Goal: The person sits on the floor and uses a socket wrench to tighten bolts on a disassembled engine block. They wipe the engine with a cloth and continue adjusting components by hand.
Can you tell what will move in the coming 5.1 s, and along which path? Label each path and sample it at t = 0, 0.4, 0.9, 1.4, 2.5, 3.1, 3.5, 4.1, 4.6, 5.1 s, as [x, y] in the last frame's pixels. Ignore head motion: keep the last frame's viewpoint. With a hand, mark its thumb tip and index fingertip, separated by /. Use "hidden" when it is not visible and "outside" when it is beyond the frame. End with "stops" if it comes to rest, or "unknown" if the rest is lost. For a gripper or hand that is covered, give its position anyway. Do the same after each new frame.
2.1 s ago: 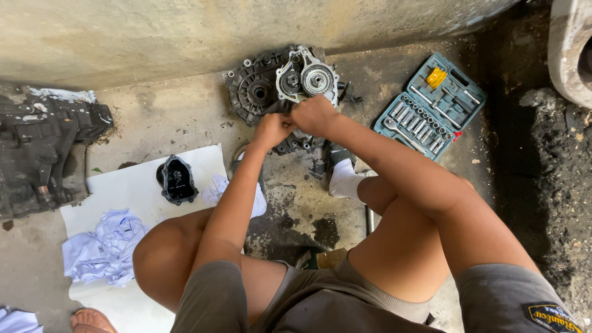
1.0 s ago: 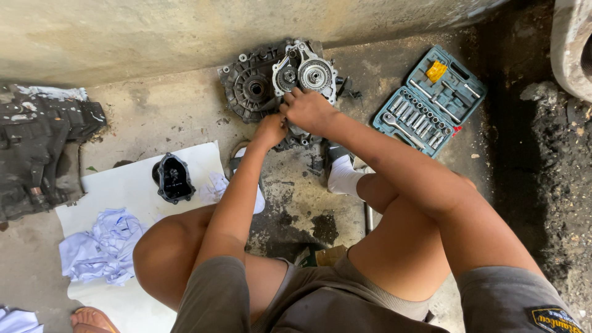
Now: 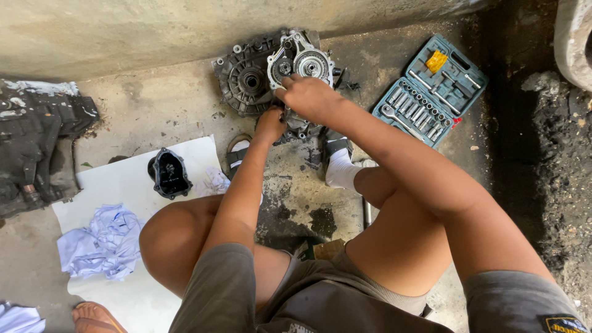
metal socket wrench with extension: [285, 112] [295, 93] [299, 85] [265, 84] [265, 98] [263, 106] [265, 109] [266, 107] [261, 109] [258, 110]
left hand: [287, 121]/[287, 110] [290, 115]/[288, 110] [285, 109]/[284, 105] [199, 101]/[191, 110] [201, 116]/[203, 110] [235, 118]/[230, 120] [273, 108]/[270, 105] [268, 107]/[272, 103] [267, 109]/[267, 103] [267, 109]/[266, 105]
right hand: [298, 102]/[287, 94] [315, 91]/[298, 80] [307, 73]/[301, 67] [266, 73]/[271, 65] [262, 95]/[273, 88] [269, 102]/[269, 97] [268, 113]/[271, 97] [266, 114]/[280, 98] [265, 110]/[272, 97] [268, 108]/[270, 97]

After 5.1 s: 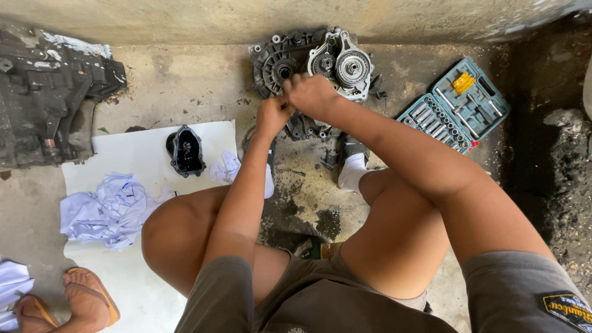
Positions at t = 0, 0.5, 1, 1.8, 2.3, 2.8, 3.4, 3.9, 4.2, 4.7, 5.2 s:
metal socket wrench with extension: [286, 104] [287, 104] [287, 104] [290, 103] [289, 103] [296, 98] stops
right hand: [297, 103]/[300, 92] [296, 107]/[297, 91] [305, 101]/[298, 89] [305, 104]/[304, 99] [304, 106]/[303, 100] [318, 83]/[345, 32] [336, 87]/[358, 51] [337, 88]/[358, 54] [339, 90]/[356, 54] [347, 94]/[354, 46] [311, 85]/[335, 77]

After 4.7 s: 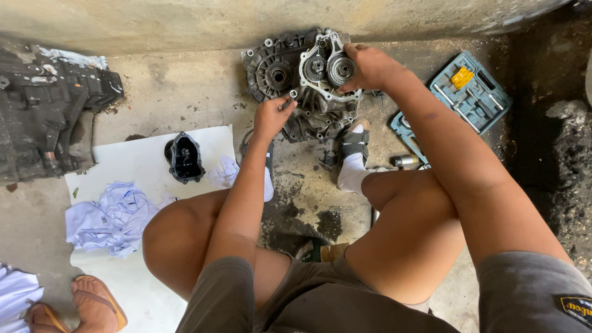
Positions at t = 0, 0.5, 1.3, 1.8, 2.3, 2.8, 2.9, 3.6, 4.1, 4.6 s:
metal socket wrench with extension: [290, 98] [292, 99] [282, 109] stops
right hand: [342, 94]/[347, 46] [304, 88]/[328, 79] [293, 108]/[290, 97] [296, 108]/[290, 97] [296, 106]/[293, 98] [294, 104]/[298, 97] [296, 105]/[295, 95] stops

